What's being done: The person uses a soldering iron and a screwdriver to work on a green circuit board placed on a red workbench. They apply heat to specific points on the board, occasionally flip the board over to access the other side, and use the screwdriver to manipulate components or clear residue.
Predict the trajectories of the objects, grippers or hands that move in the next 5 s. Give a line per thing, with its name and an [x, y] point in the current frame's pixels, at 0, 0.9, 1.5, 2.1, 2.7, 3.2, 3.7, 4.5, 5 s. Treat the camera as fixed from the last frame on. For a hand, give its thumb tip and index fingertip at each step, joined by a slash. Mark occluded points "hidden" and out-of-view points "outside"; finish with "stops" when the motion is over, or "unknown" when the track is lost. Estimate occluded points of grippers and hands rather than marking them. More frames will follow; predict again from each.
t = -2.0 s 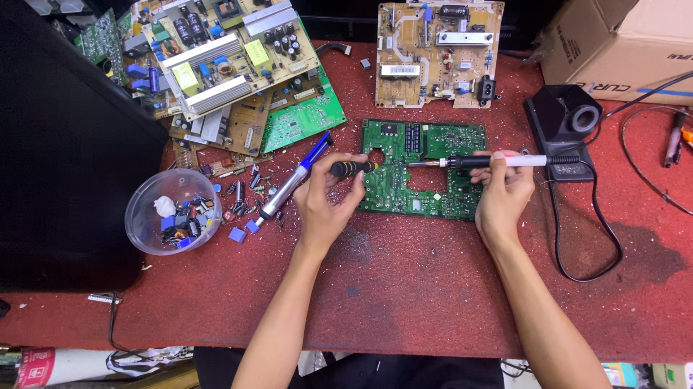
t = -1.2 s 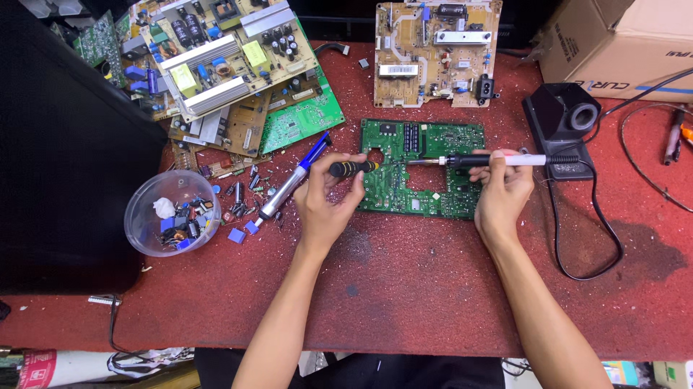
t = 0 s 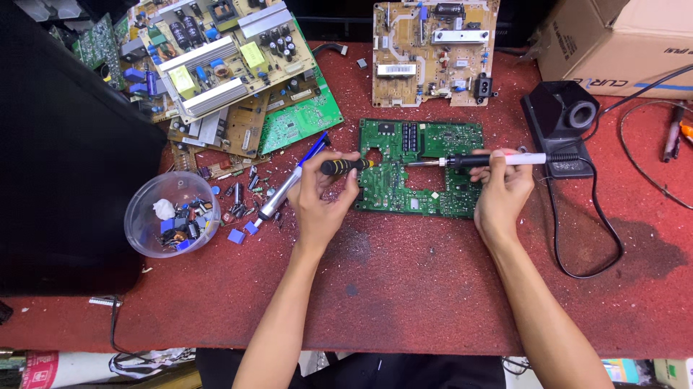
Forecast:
black and yellow screwdriver: [348, 165] [353, 167] [353, 167] [353, 167] [349, 166] [352, 168] [349, 167] [373, 192] [371, 187]
left hand: [352, 169]/[338, 156] [356, 170]/[344, 157] [356, 170]/[344, 159] [356, 171]/[344, 158] [350, 172]/[337, 160] [355, 171]/[343, 158] [352, 171]/[340, 158] [382, 188]/[384, 180] [379, 185]/[379, 177]

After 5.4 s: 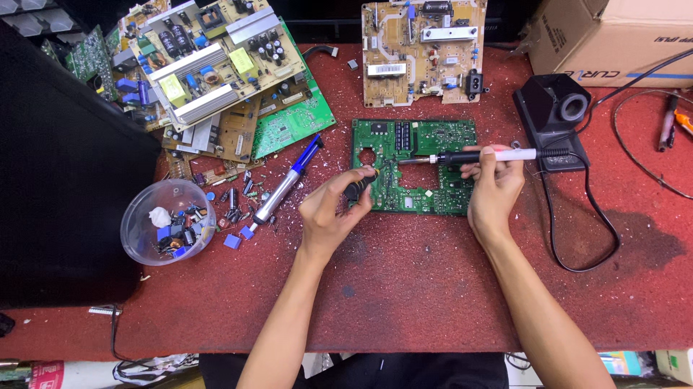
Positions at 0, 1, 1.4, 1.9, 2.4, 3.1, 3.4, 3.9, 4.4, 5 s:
left hand: [366, 184]/[364, 176] [361, 180]/[357, 171] [358, 180]/[354, 171] [358, 181]/[352, 170] stops

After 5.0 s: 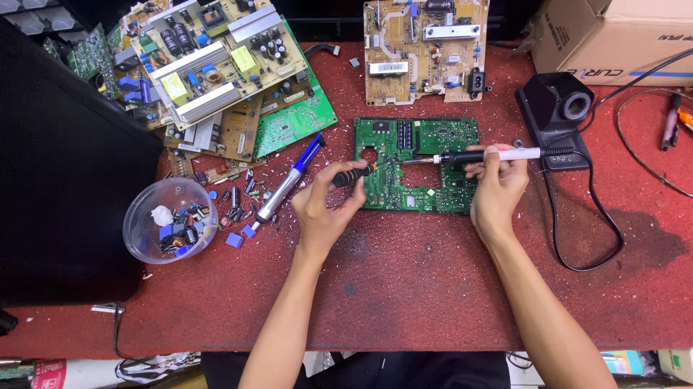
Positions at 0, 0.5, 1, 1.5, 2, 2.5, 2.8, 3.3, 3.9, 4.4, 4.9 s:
green circuit board with cutouts: [417, 165] [417, 165] [417, 165] [417, 165] [417, 165] [417, 165] [417, 165] [417, 165] [417, 165] [419, 167] [433, 141]
black and white soldering iron: [485, 156] [485, 156] [483, 155] [484, 155] [484, 155] [485, 156] [635, 156] [612, 130] [604, 127] stops
black and yellow screwdriver: [354, 175] [353, 176] [353, 175] [353, 175] [352, 173] [353, 175] [331, 175] [324, 163] [371, 185] [535, 149] [660, 180]
left hand: [356, 177]/[350, 168] [358, 177]/[352, 167] [354, 177]/[350, 167] [354, 177]/[350, 168] [353, 175]/[347, 166] [354, 177]/[348, 168] [343, 170]/[333, 162] [326, 168]/[309, 152] [381, 197]/[364, 173] [363, 220]/[366, 191] [365, 151]/[358, 133]
right hand: [494, 147]/[497, 145] [494, 146]/[497, 145] [492, 146]/[494, 145] [493, 147]/[494, 145] [492, 147]/[495, 145] [491, 147]/[494, 144] [643, 151]/[642, 149] [604, 133]/[622, 124] [390, 210]/[389, 188] [500, 166]/[521, 144] [640, 178]/[654, 166]

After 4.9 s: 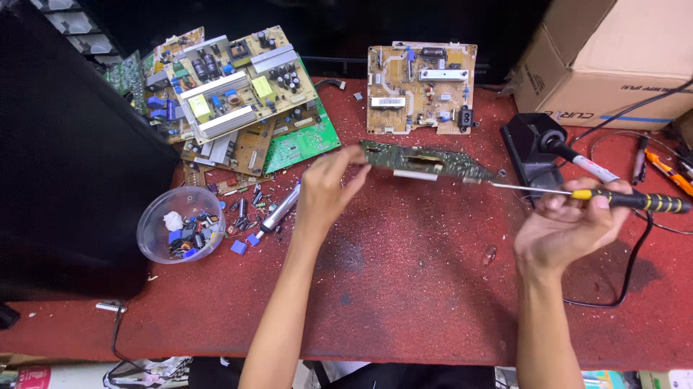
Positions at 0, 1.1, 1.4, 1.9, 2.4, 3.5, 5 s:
green circuit board with cutouts: [427, 162] [431, 145] [430, 145] [429, 150] stops
black and yellow screwdriver: [617, 199] [474, 176] [480, 175] stops
left hand: [367, 167]/[362, 151] [371, 153]/[357, 141] [373, 153]/[358, 144] stops
right hand: [600, 197]/[612, 187] [461, 170]/[462, 164] stops

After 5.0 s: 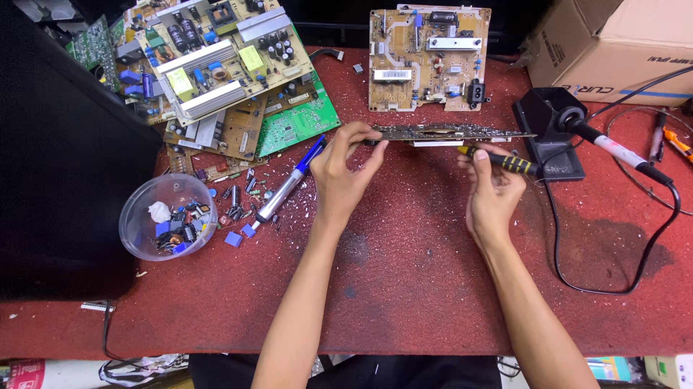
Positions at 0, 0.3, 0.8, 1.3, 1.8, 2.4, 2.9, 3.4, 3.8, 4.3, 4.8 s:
green circuit board with cutouts: [448, 134] [449, 133] [448, 134] [448, 134] [449, 136] [445, 133] [450, 142] [427, 177] stops
black and yellow screwdriver: [496, 159] [492, 156] [480, 161] [491, 162] [499, 160] [489, 165] [540, 186] [445, 268] [435, 266] [449, 259] [516, 190]
left hand: [384, 140]/[369, 129] [385, 140]/[370, 128] [384, 139]/[370, 129] [384, 140]/[369, 129] [384, 144]/[370, 132] [380, 141]/[366, 129] [390, 152]/[376, 135] [376, 219]/[376, 195] [352, 195]/[349, 182] [327, 176]/[322, 168] [352, 186]/[349, 183]
right hand: [479, 152]/[478, 144] [478, 151]/[474, 145] [472, 156]/[463, 152] [485, 156]/[479, 152] [484, 151]/[482, 147] [475, 159]/[473, 154] [523, 182]/[515, 182] [444, 277]/[433, 263] [428, 275]/[422, 251] [436, 267]/[437, 254] [520, 181]/[477, 175]

